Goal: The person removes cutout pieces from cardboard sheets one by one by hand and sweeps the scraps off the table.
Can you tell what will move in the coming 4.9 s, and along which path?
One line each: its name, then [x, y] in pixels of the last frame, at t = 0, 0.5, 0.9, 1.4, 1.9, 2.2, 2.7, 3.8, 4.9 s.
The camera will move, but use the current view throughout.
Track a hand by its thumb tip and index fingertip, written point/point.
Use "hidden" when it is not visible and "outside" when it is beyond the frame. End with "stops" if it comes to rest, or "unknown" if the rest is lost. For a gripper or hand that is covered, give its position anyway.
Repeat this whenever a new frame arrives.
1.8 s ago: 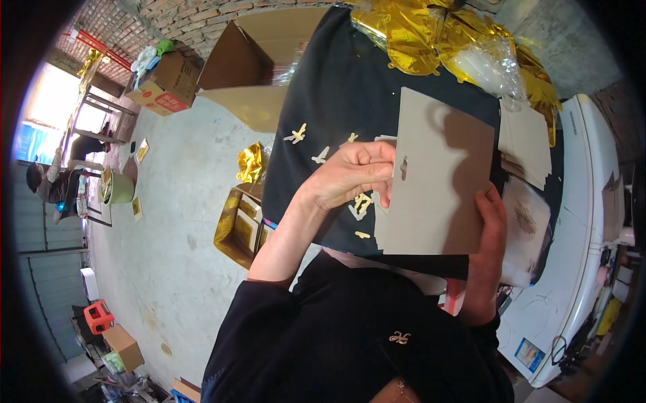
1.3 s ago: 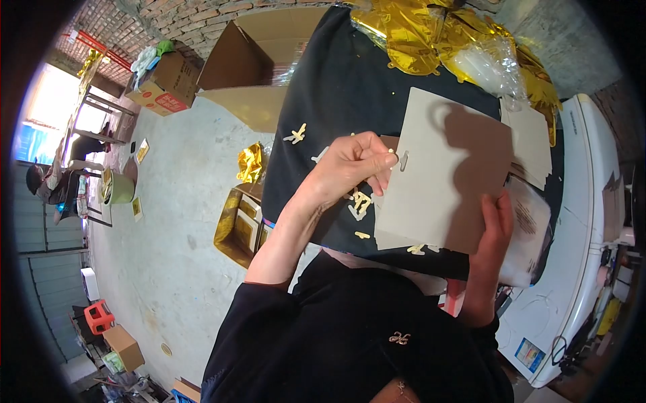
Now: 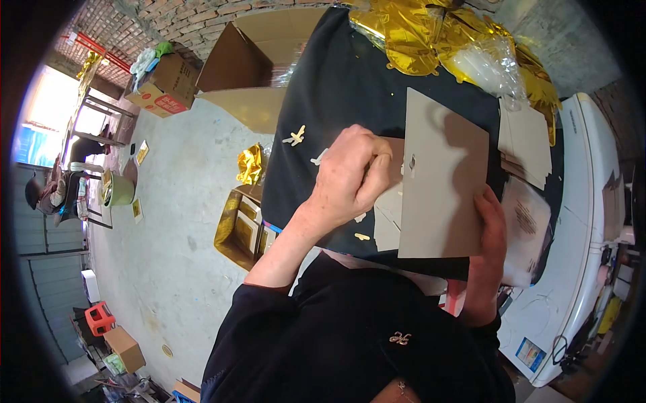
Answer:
grey cardboard sheets: [444, 176] [445, 174] [441, 176] [418, 161] [411, 158] [414, 161] [438, 179] [462, 192] [457, 189]
left hand: [381, 157]/[385, 155] [383, 174]/[385, 171] [378, 165]/[378, 168] [354, 164]/[355, 165] [334, 151]/[334, 151] [357, 154]/[360, 159] [390, 177]/[397, 177] [419, 184]/[408, 188] [421, 169]/[410, 189]
right hand: [480, 192]/[471, 184] [490, 194]/[484, 186] [484, 189]/[477, 181] [470, 175]/[462, 170] [461, 167]/[454, 163] [469, 175]/[463, 171] [487, 194]/[479, 186] [497, 209]/[493, 203] [491, 203]/[486, 194]

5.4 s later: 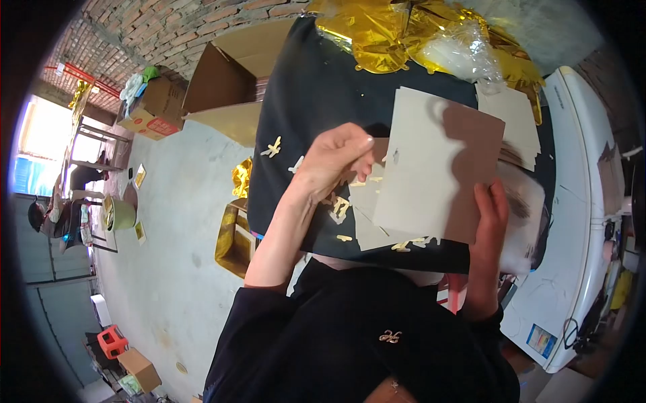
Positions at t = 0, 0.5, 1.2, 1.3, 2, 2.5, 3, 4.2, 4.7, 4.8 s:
grey cardboard sheets: [440, 168] [438, 170] [434, 170] [451, 166] [513, 115] stops
grey cardboard sheets: [367, 210] [367, 210] [367, 210] [367, 210] [367, 210] [401, 189] [398, 191] [394, 188] [399, 182] [400, 183]
left hand: [371, 137]/[368, 147] [392, 159]/[397, 169] [378, 144]/[381, 143] [347, 137]/[352, 128] [308, 150]/[310, 137] [349, 196]/[345, 179] [358, 192]/[352, 177] [361, 184]/[353, 172] [356, 180]/[353, 166] [361, 174]/[357, 164]
right hand: [481, 183]/[476, 178] [479, 183]/[475, 178] [473, 186]/[466, 178] [487, 182]/[480, 175] [529, 138]/[522, 135] [444, 203]/[448, 186] [435, 190]/[440, 175] [434, 188]/[438, 174] [444, 187]/[444, 174] [444, 187]/[445, 176]

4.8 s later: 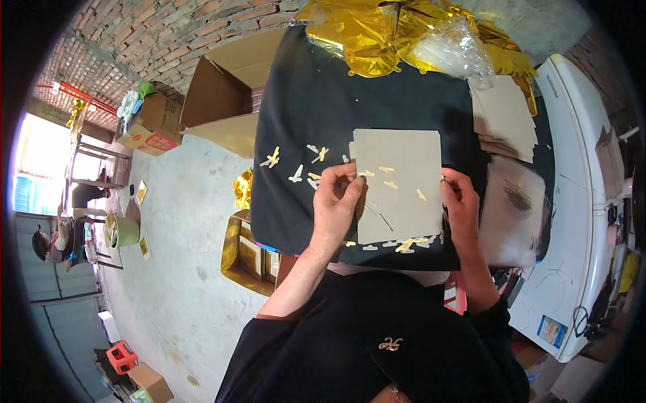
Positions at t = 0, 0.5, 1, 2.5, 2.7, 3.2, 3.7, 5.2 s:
grey cardboard sheets: [399, 185] [412, 132] [403, 151] [423, 180] [418, 181] [405, 163] [429, 182] [383, 140]
left hand: [360, 179]/[356, 169] [362, 142]/[345, 123] [376, 164]/[372, 145] [391, 206]/[399, 188] [390, 202]/[392, 193] [383, 196]/[383, 183] [397, 210]/[403, 199] [373, 172]/[371, 164]
right hand: [443, 186]/[443, 175] [476, 153]/[482, 143] [445, 165]/[442, 165] [453, 161]/[446, 158] [456, 165]/[450, 160] [452, 157]/[449, 164] [453, 158]/[453, 162] [459, 161]/[460, 156]

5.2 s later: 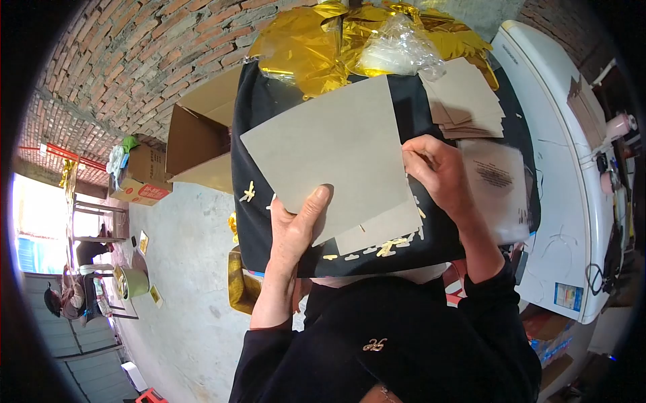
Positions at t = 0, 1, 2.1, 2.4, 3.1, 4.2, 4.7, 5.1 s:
grey cardboard sheets: [333, 156] [338, 163] [327, 154] [326, 154] [330, 167] [318, 162] [320, 166] [330, 169]
left hand: [323, 189]/[323, 182] [329, 201]/[332, 200] [313, 191]/[316, 191] [313, 192]/[317, 187] [311, 187]/[311, 172] [302, 187]/[303, 169] [309, 197]/[312, 191] [317, 205]/[317, 203]
right hand: [408, 158]/[407, 153] [412, 162]/[413, 152] [406, 183]/[404, 184] [407, 185]/[404, 188] [407, 194]/[409, 199] [377, 145]/[375, 152] [379, 157]/[385, 156] [382, 157]/[389, 151]

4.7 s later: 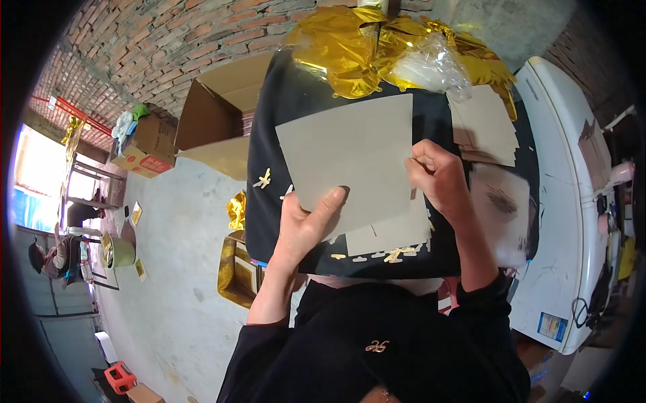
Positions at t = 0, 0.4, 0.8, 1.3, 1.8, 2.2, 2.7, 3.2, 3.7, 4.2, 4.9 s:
grey cardboard sheets: [352, 164] [363, 168] [378, 177] [369, 190] [358, 184] [363, 181] [368, 170] [373, 165] [333, 141] [362, 138] [482, 160]
left hand: [339, 193]/[339, 188] [348, 202]/[347, 200] [360, 207]/[359, 196] [355, 211]/[355, 208] [338, 194]/[342, 182] [345, 187]/[344, 179] [346, 177]/[347, 167] [350, 172]/[352, 162] [318, 168]/[321, 156] [349, 177]/[348, 164] [452, 148]/[459, 157]
right hand: [408, 165]/[415, 166] [412, 166]/[419, 162] [418, 165]/[426, 165] [415, 179]/[409, 175] [415, 179]/[402, 174] [412, 182]/[396, 167] [420, 160]/[403, 159] [416, 161]/[400, 162] [408, 157]/[399, 157] [429, 178]/[420, 172] [525, 155]/[512, 152]

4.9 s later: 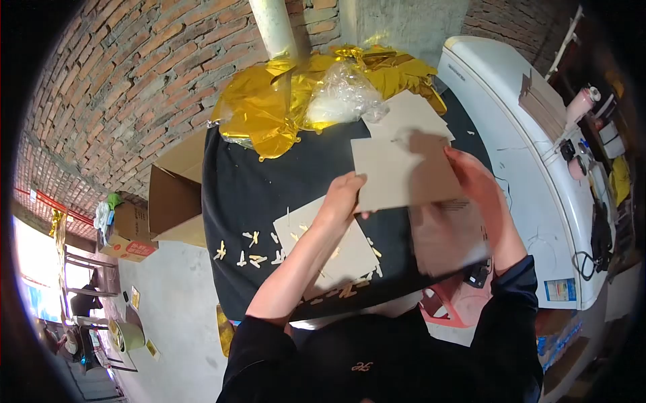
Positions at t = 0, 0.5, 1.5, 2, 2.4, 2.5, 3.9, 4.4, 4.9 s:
grey cardboard sheets: [406, 172] [408, 124] [407, 130] stops
grey cardboard sheets: [333, 250] [333, 250] [321, 246] [320, 246] [319, 244] [319, 243] [303, 184] [292, 207] [290, 224]
left hand: [365, 176]/[377, 181] [371, 155]/[375, 156] [275, 260]/[268, 248] [268, 255]/[273, 246] [276, 249]/[277, 237] [281, 243]/[282, 236] [283, 211]/[279, 205] [266, 218]/[272, 212] [261, 234]/[267, 224]
right hand: [448, 149]/[436, 151] [441, 118]/[436, 116] [352, 228]/[358, 221] [346, 227]/[354, 226] [346, 227]/[354, 221] [344, 221]/[349, 213] [331, 189]/[328, 182] [339, 211]/[338, 211] [332, 210]/[338, 212]

